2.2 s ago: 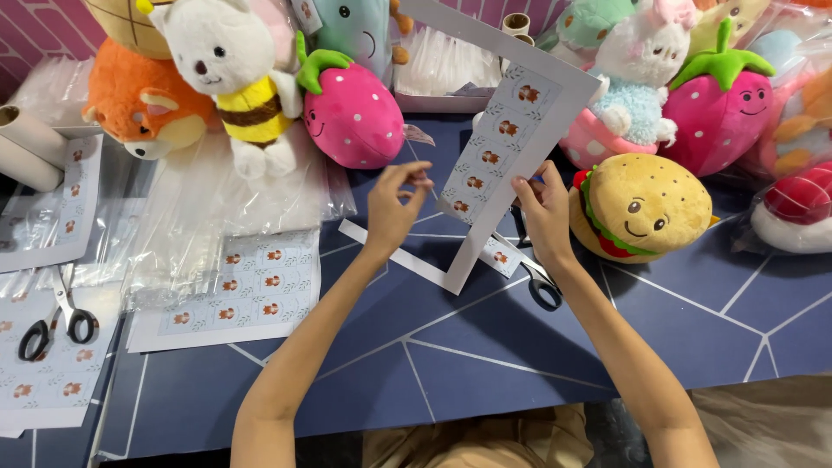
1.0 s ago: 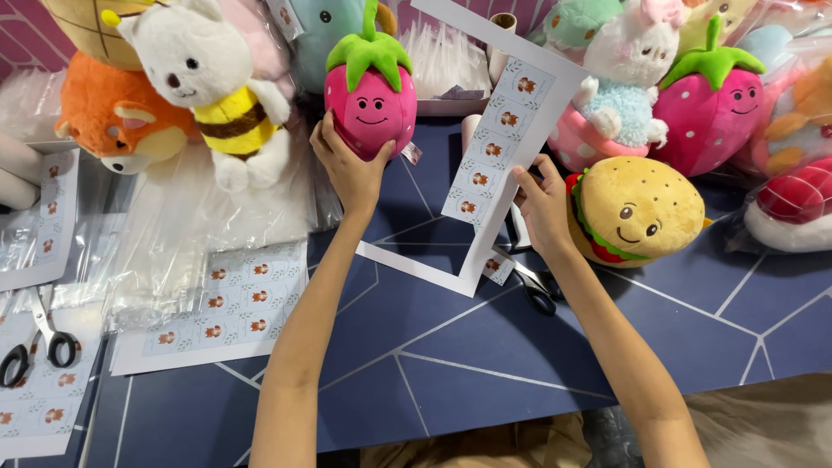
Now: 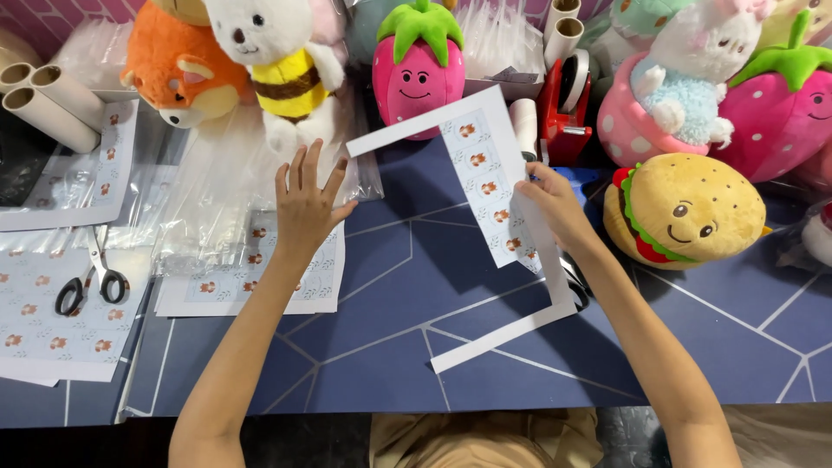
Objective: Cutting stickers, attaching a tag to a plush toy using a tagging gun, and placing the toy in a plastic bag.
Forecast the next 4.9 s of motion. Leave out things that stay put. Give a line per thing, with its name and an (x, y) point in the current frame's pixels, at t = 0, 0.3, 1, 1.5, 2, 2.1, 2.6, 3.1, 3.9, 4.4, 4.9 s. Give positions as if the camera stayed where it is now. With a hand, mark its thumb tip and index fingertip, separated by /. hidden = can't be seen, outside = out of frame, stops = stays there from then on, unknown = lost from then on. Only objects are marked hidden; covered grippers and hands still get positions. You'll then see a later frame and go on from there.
partly cut sticker sheet with white border: (501, 192) (494, 204) (436, 210) (392, 216) (401, 203) (395, 200) (405, 205) (373, 195) (360, 194) (371, 201) (371, 201)
stack of clear plastic bags: (241, 192) (231, 192) (228, 187) (227, 187) (224, 186) (224, 185) (226, 187) (226, 186) (230, 186) (244, 189) (248, 186)
left hand: (354, 199)/(343, 162) (325, 165)/(326, 153) (313, 156)/(312, 145) (313, 156)/(311, 146) (307, 148)/(306, 141) (309, 148)/(308, 140) (311, 151)/(310, 142) (312, 152)/(312, 143) (325, 161)/(325, 151) (360, 198)/(349, 177) (366, 168)/(342, 170)
right hand: (515, 181)/(508, 172) (508, 194)/(499, 182) (448, 199)/(437, 190) (399, 200)/(388, 192) (411, 193)/(404, 183) (403, 190)/(394, 181) (414, 193)/(401, 189) (379, 173)/(374, 166) (369, 178)/(375, 178) (441, 178)/(445, 177) (540, 139)/(530, 142)

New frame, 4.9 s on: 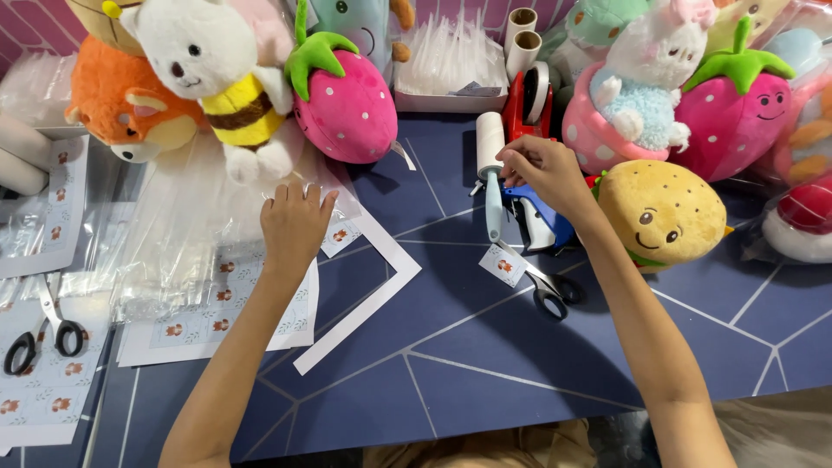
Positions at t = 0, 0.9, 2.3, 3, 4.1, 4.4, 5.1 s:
small pink strawberry plush: (343, 104) (378, 94) (349, 97) stops
blue tagging gun: (543, 214) (543, 214) (543, 214) (542, 211) (565, 155) (638, 131) (613, 139)
lint roller with light blue handle: (490, 168) (490, 168) (490, 168) (490, 168) (473, 172) (472, 171) (504, 171)
left hand: (336, 193)/(312, 196) (352, 129)/(329, 105) (344, 136)/(296, 107) (359, 151)/(345, 132) (471, 244)/(474, 220) (487, 230)/(472, 211) (508, 226)/(497, 200)
right hand: (508, 156)/(498, 159) (399, 144)/(422, 88) (389, 129)/(378, 95) (538, 192)/(537, 191) (552, 182)/(574, 151) (638, 140)/(679, 121) (593, 151)/(620, 124)

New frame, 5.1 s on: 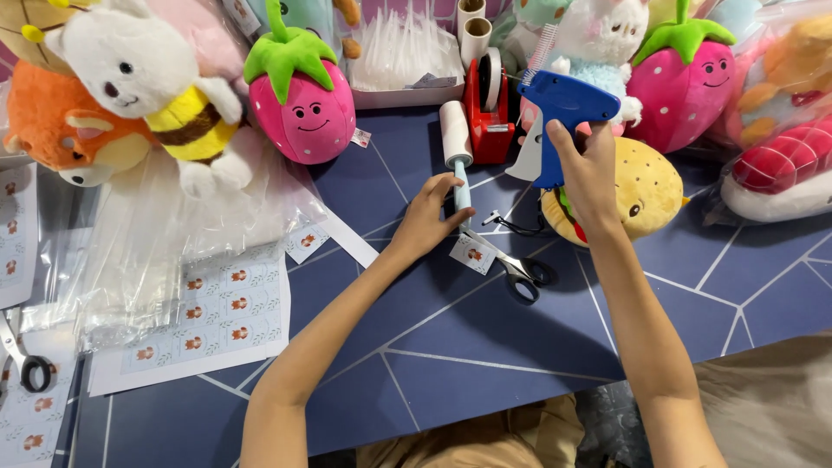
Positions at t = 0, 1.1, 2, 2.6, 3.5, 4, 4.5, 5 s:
blue tagging gun: (564, 114) (527, 118) (479, 136) (480, 136) (475, 136) (472, 142) stops
small bear-print tag: (473, 254) (392, 157) (399, 103) (399, 102) (401, 103) (400, 98) (399, 88) (401, 89)
lint roller with light blue handle: (458, 156) (432, 155) stops
left hand: (473, 210)/(461, 186) (391, 154)/(382, 135) (391, 94)/(386, 79) (390, 85)/(390, 82) (394, 83)/(391, 85) (395, 84)/(391, 86) (395, 82)/(391, 85) (394, 83)/(392, 78)
right hand: (543, 128)/(568, 99) (498, 139)/(507, 119) (440, 135)/(423, 150) (441, 133)/(422, 150) (413, 133)/(418, 149) (410, 138)/(408, 149) (406, 140)/(407, 144) (414, 133)/(406, 149)

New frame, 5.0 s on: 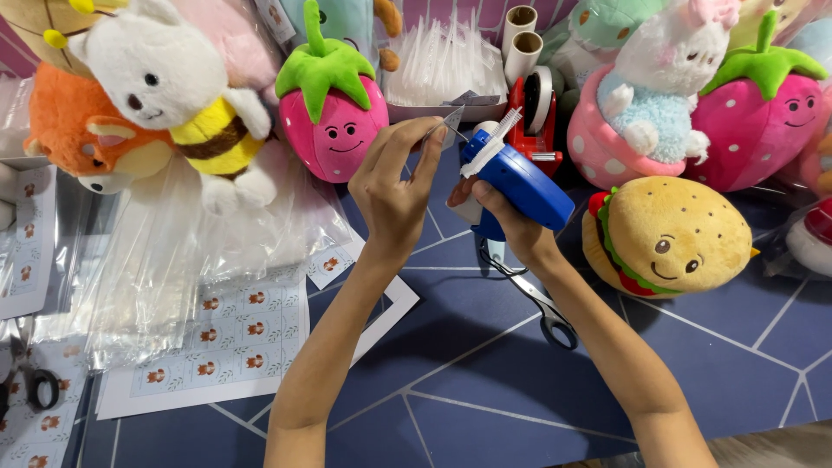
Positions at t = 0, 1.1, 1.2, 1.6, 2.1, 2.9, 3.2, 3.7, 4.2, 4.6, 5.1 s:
small pink strawberry plush: (331, 116) (331, 116) (331, 116) (331, 116) (331, 116) (418, 160) (438, 188) (434, 200) (434, 195) stops
blue tagging gun: (515, 186) (511, 174) (511, 173) (505, 171) (573, 137) (573, 150) (566, 157) (517, 187) (505, 190) stops
small bear-print tag: (447, 129) (460, 134) (460, 133) (457, 133) hidden hidden hidden (488, 138) (489, 135) stops
left hand: (442, 124)/(440, 120) (456, 140)/(466, 133) (453, 138)/(466, 132) (450, 137)/(460, 131) (284, 85)/(278, 61) (411, 91)/(393, 88) (427, 112)/(416, 104) (448, 136)/(461, 120) (446, 137)/(462, 110) (447, 133)/(453, 102) (449, 133)/(456, 102)
right hand: (461, 184)/(448, 196) (462, 174)/(452, 192) (465, 177)/(453, 194) (464, 169)/(455, 186) (542, 126)/(526, 139) (526, 139)/(509, 164) (510, 163)/(503, 184) (484, 183)/(499, 170) (485, 179)/(494, 166) (483, 177)/(493, 166) (477, 182)/(495, 166)

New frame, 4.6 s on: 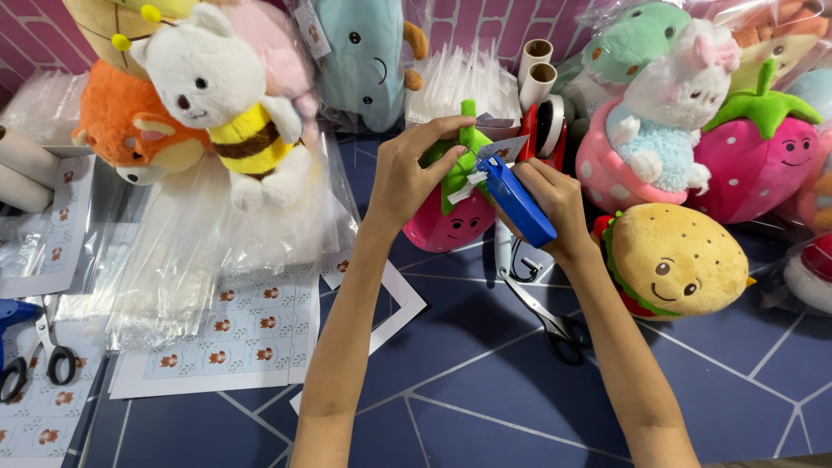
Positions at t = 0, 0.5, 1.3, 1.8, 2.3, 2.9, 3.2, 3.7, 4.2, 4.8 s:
small pink strawberry plush: (449, 202) (451, 201) (457, 199) (459, 198) stops
small bear-print tag: (504, 149) (504, 148) (504, 145) (502, 144) (507, 144) (504, 144) (505, 142) (501, 142) (501, 138) (506, 131)
left hand: (466, 148)/(474, 119) (468, 147)/(476, 120) (468, 142)/(465, 119) (471, 140)/(471, 133) (474, 151)/(477, 143) (464, 148)/(474, 148) (473, 153)/(476, 153) (472, 161)/(476, 158) (472, 160)/(476, 150) (470, 151)/(479, 145)

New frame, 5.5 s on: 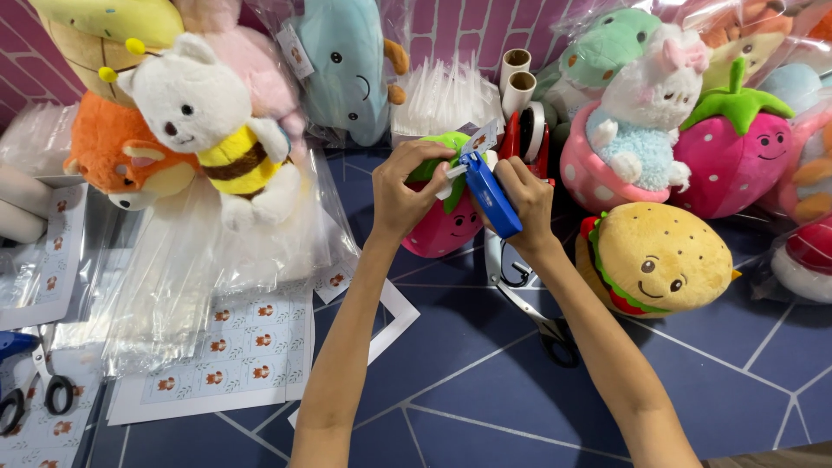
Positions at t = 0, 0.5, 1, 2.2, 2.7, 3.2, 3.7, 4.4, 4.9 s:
small pink strawberry plush: (441, 207) (436, 206) (436, 207) (432, 208) (430, 210) (430, 210) (411, 197) (421, 203) (421, 205)
blue tagging gun: (490, 195) (487, 195) (485, 193) (483, 191) (478, 193) (478, 188) (490, 215) (576, 173) (576, 265)
small bear-print tag: (481, 139) (477, 138) (476, 136) (467, 138) (469, 144) (469, 147) (405, 121) (440, 138) (436, 131)
left hand: (448, 159)/(454, 155) (444, 158)/(448, 153) (429, 152)/(447, 150) (442, 156)/(435, 144) (436, 158)/(429, 151) (437, 158)/(425, 156) (394, 141)/(385, 145) (410, 137)/(402, 128) (405, 135)/(404, 125)
right hand: (473, 190)/(496, 185) (470, 190)/(490, 178) (469, 189)/(486, 176) (456, 188)/(473, 175) (451, 193)/(467, 174) (451, 195)/(468, 176) (460, 208)/(476, 195) (536, 160)/(542, 160) (549, 269)/(560, 256)

